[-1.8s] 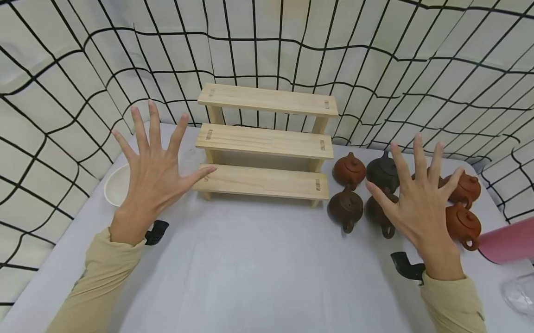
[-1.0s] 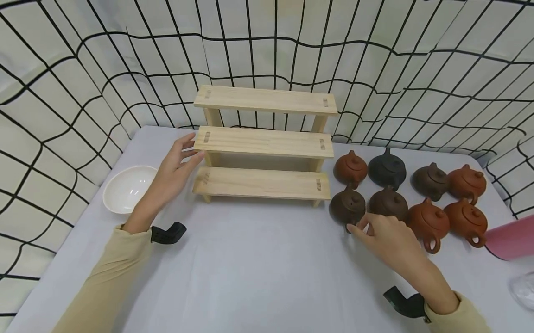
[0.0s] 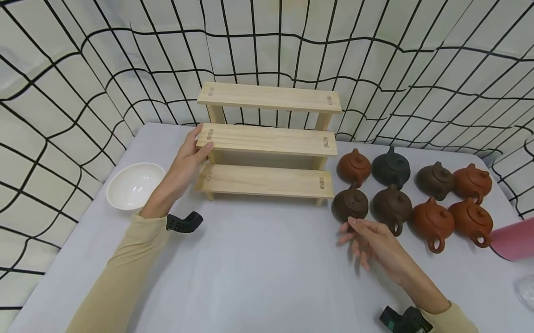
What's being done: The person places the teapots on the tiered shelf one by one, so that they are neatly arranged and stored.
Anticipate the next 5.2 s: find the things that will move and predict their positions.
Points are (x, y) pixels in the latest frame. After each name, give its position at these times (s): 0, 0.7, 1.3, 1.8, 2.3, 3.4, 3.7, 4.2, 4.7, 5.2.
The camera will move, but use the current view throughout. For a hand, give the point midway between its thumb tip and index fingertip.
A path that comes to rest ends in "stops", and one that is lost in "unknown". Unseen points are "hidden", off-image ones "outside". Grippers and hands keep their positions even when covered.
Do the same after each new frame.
dark brown clay teapot: (350, 205) (357, 184) (286, 105) (236, 76) (226, 77) stops
right hand: (332, 226) (347, 214) (279, 134) (227, 96) (211, 95) (223, 123) (252, 170) (305, 211) (379, 222) (386, 233)

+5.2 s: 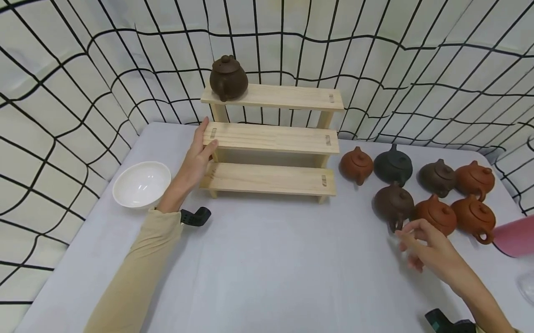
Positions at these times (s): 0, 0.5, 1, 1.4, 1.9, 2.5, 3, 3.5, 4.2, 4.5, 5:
round brown clay teapot: (393, 203) (392, 205) (390, 205) (391, 205) (382, 196) (337, 132) (291, 84) (272, 77) (269, 80) stops
right hand: (388, 230) (380, 226) (378, 227) (378, 226) (372, 223) (332, 164) (286, 111) (265, 97) (254, 99) (251, 98) (270, 122)

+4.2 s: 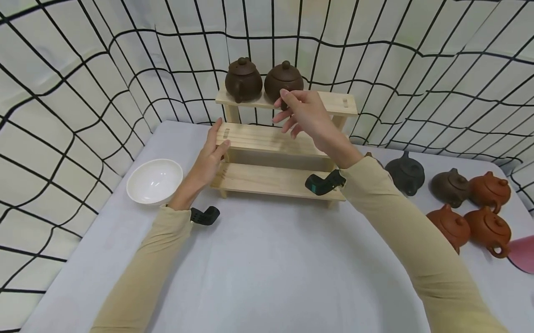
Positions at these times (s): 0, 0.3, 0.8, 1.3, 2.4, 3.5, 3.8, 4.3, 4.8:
large red clay teapot: (449, 228) (449, 228) (449, 228) (449, 228) (449, 228) (449, 227) (449, 227) (457, 220) (443, 178)
right hand: (268, 101) (266, 100) (284, 124) (336, 174) (444, 260) (436, 251) (436, 252) (445, 245) (433, 210)

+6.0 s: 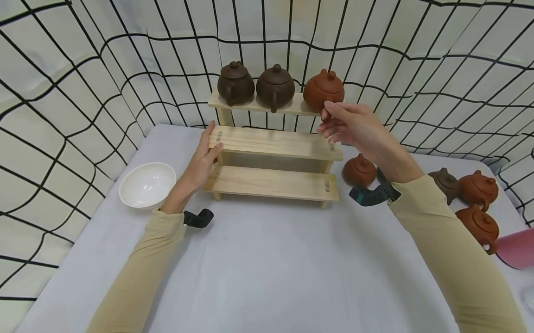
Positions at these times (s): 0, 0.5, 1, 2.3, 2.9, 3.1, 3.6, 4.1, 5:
small red clay teapot: (359, 171) (359, 171) (359, 171) (359, 171) (359, 171) (359, 171) (358, 171) (359, 170) (357, 153)
right hand: (311, 115) (306, 112) (304, 110) (353, 169) (362, 186) (356, 187) (349, 185) (347, 184) (350, 180)

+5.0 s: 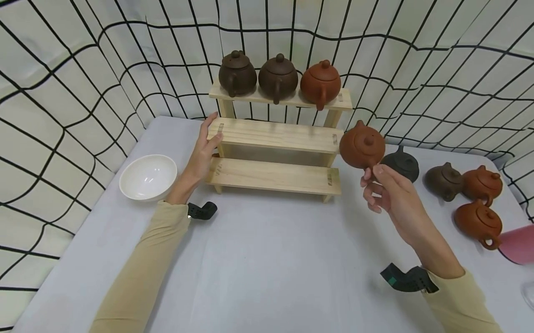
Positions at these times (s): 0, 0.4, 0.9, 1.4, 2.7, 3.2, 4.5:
small red clay teapot: (362, 146) (300, 144) (252, 130) (243, 124) (238, 122) (238, 124) (234, 123)
right hand: (354, 174) (305, 169) (252, 149) (237, 140) (220, 141) (218, 145) (301, 170)

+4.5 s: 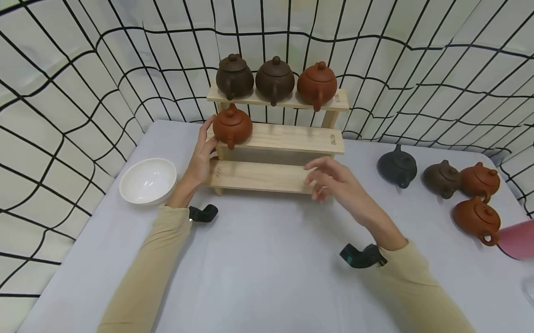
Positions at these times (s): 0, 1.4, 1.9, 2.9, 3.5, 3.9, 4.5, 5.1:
dark slate clay teapot: (397, 166) (396, 165) (395, 164) (337, 158) (285, 138) (282, 132) (277, 128) (278, 129)
right hand: (298, 171) (383, 179) (378, 177) (335, 188) (286, 160) (278, 152) (260, 150) (302, 159)

